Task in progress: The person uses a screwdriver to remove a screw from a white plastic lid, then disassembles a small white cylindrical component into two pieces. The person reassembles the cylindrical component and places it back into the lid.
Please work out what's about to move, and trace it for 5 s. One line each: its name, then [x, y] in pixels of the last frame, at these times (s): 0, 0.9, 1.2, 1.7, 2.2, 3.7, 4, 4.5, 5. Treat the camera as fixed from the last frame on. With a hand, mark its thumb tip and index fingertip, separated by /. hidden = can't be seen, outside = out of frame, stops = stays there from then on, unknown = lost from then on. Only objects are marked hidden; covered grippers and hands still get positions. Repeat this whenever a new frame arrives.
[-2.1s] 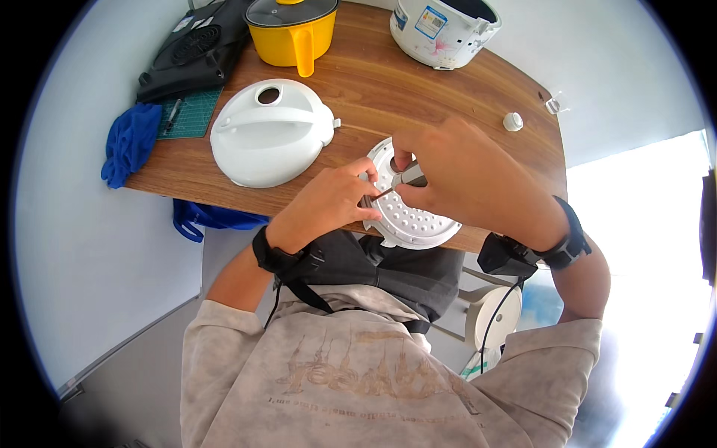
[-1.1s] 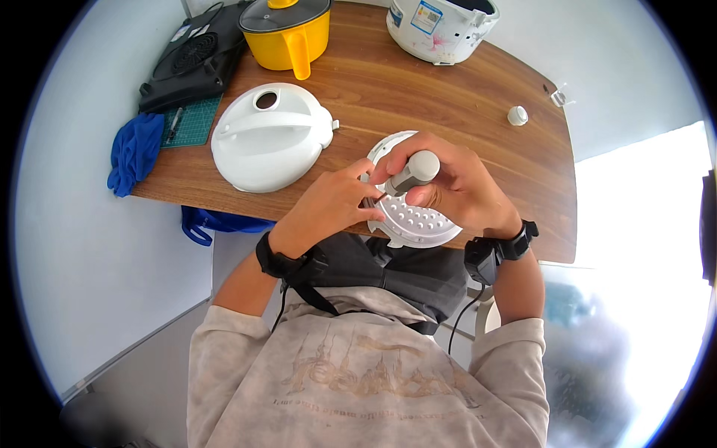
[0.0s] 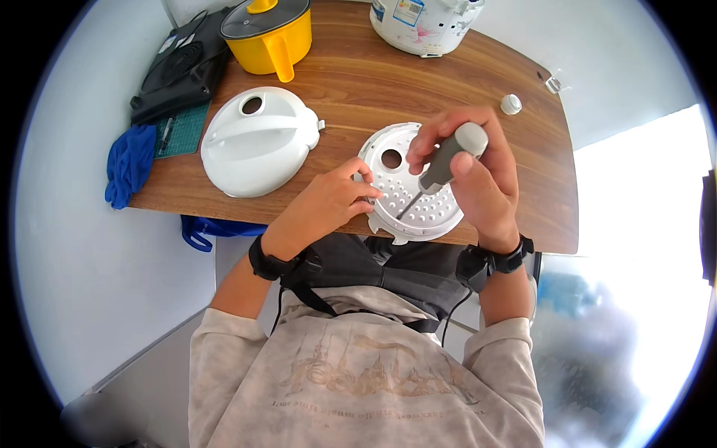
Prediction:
grey-handled screwdriver: [437, 175] [439, 157] [440, 156] [439, 155] [424, 169] [507, 176] [483, 191] [490, 185] [408, 130]
round dimpled inner lid: [411, 183] [414, 164] [413, 164] [413, 163] [412, 163] [424, 164] [421, 164] [416, 163] [311, 131]
left hand: [372, 211]/[378, 197] [388, 198]/[390, 185] [389, 198]/[391, 185] unknown
right hand: [450, 152]/[443, 134] [438, 125]/[434, 142] [453, 139]/[435, 135] [454, 134]/[440, 129] [441, 174]/[417, 146] [487, 171]/[492, 155] [471, 191]/[472, 164] [474, 186]/[468, 163] [384, 135]/[370, 110]

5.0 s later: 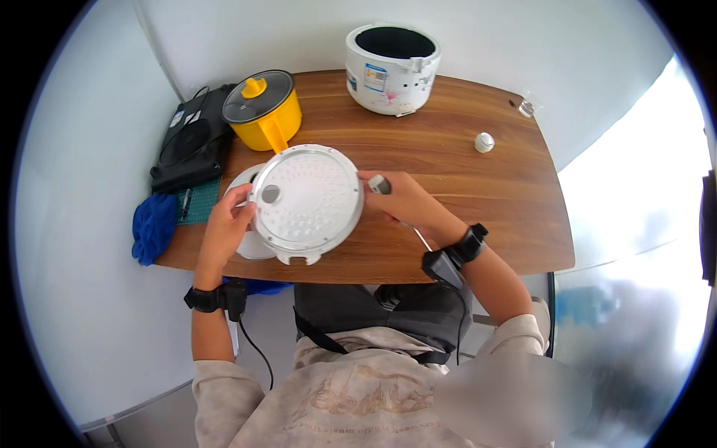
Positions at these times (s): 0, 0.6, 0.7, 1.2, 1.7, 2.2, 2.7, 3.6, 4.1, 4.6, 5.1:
grey-handled screwdriver: [387, 190] [307, 183] [306, 183] [376, 189] [504, 140] [490, 137] [431, 195] [412, 210] [416, 205] [418, 203] [456, 199]
round dimpled inner lid: [307, 202] [251, 205] [251, 205] [252, 206] [251, 192] stops
white steam valve cap: [484, 141] [484, 141] [484, 141] [484, 141] [485, 142] [478, 139] [404, 191] [370, 197] [376, 187] [385, 173] [387, 176]
white cylindrical steam valve body: [482, 147] [482, 147] [482, 147] [482, 147] [483, 148] [475, 144] [390, 193] [363, 203] [369, 193] [375, 177] [379, 180]
left hand: [253, 204]/[252, 188] [209, 218]/[207, 201] [210, 217]/[207, 199] [220, 216]/[209, 199] [219, 206]/[214, 188] [319, 240]/[321, 228] [400, 194]/[399, 175] [356, 193]/[367, 182] [364, 185]/[373, 173] [374, 168]/[379, 164] [375, 168]/[384, 163]
right hand: [366, 198]/[353, 177] [297, 198]/[288, 182] [295, 197]/[285, 184] [348, 185]/[343, 171] [490, 146]/[498, 131] [474, 145]/[484, 133] [404, 209]/[404, 180] [400, 218]/[395, 199] [399, 216]/[394, 197] [401, 214]/[400, 192] [399, 189]/[399, 156]

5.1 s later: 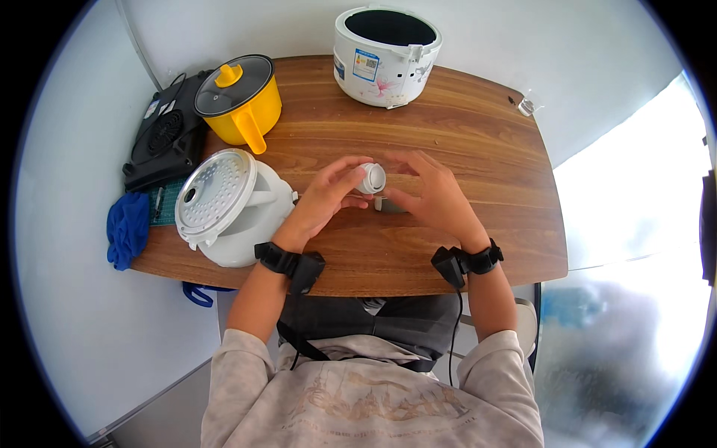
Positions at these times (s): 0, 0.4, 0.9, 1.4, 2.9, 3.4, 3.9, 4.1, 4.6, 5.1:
white steam valve cap: [374, 177] [371, 180] [375, 181] [378, 177] [392, 167] [387, 170] [401, 166] [399, 166] [397, 163] [389, 166]
white cylindrical steam valve body: [365, 181] [360, 181] [362, 184] [365, 183] [375, 173] [371, 173] [384, 168] [384, 167] [381, 165] [377, 164]
left hand: [361, 168]/[372, 162] [357, 172]/[368, 165] [356, 174]/[371, 167] [356, 175]/[373, 164] [355, 185]/[354, 174] [351, 187]/[348, 178] [389, 186]/[386, 154] [390, 181]/[387, 154] [387, 174]/[383, 157] [370, 161]/[364, 164]
right hand: [388, 194]/[389, 156] [363, 198]/[366, 166] [369, 194]/[370, 169] [376, 189]/[377, 165] [395, 170]/[384, 154] [388, 176]/[382, 155] [404, 157]/[389, 156] [399, 157]/[386, 165] [392, 158]/[383, 170] [374, 174]/[374, 170]

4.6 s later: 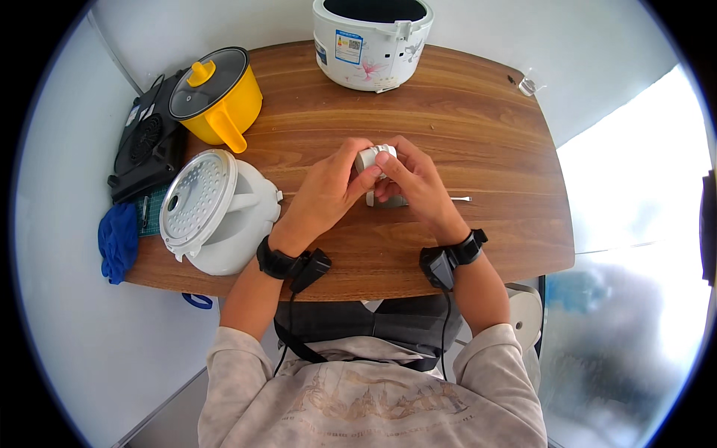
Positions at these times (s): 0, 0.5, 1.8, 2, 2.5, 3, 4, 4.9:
white steam valve cap: [385, 157] [377, 161] [391, 161] [387, 164] [356, 254] [374, 242] [361, 224] [363, 229]
white cylindrical steam valve body: [366, 160] [363, 160] [355, 166] [345, 189] [326, 259] [348, 243] [340, 225] [341, 231]
left hand: [377, 168]/[372, 148] [357, 153]/[351, 157] [359, 183]/[354, 150] [347, 211]/[341, 175] [332, 283]/[321, 245] [350, 267]/[348, 226] [342, 243]/[345, 211] [342, 250]/[343, 218]
right hand: [381, 149]/[373, 162] [362, 169]/[363, 163] [380, 186]/[390, 144] [375, 190]/[381, 146] [363, 277]/[356, 236] [376, 260]/[375, 220] [363, 240]/[362, 210] [363, 249]/[365, 216]

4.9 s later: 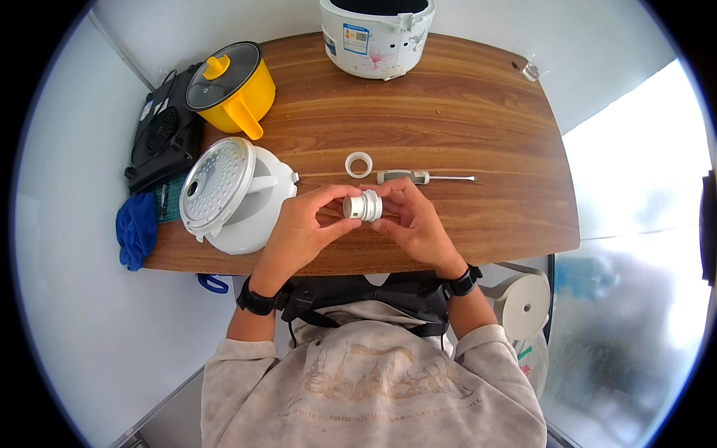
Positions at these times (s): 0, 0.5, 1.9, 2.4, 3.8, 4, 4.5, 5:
left hand: [355, 225]/[355, 195] [354, 229]/[357, 198] [358, 218]/[358, 194] [353, 201]/[354, 190] [357, 206]/[355, 205] [357, 210]/[356, 207] [355, 215]/[356, 209] [359, 221]/[358, 203]

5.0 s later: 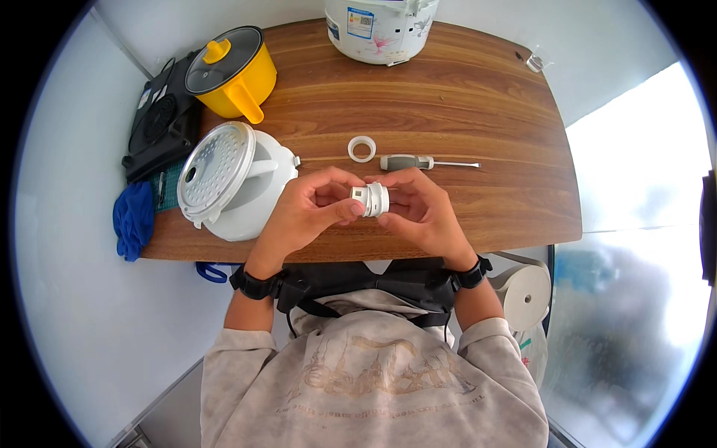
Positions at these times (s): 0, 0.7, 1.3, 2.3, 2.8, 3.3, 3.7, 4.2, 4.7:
white steam valve cap: [381, 199] [380, 201] [382, 202] [388, 204] [389, 207] [390, 211] [391, 212] [398, 219] [401, 223]
white cylindrical steam valve body: [361, 199] [360, 200] [362, 201] [365, 203] [365, 207] [367, 210] [369, 212] [374, 221] [374, 229]
left hand: [362, 205]/[360, 188] [358, 190]/[356, 191] [360, 193]/[356, 194] [371, 218]/[363, 191] [372, 223]/[366, 193] [373, 229]/[366, 197] [375, 229]/[369, 195] [374, 244]/[374, 205] [366, 243]/[372, 217]
right hand: [381, 221]/[379, 183] [377, 223]/[381, 186] [378, 224]/[382, 189] [387, 231]/[392, 193] [386, 229]/[393, 193] [388, 232]/[394, 200] [393, 230]/[394, 196] [396, 241]/[392, 200] [393, 250]/[393, 204]

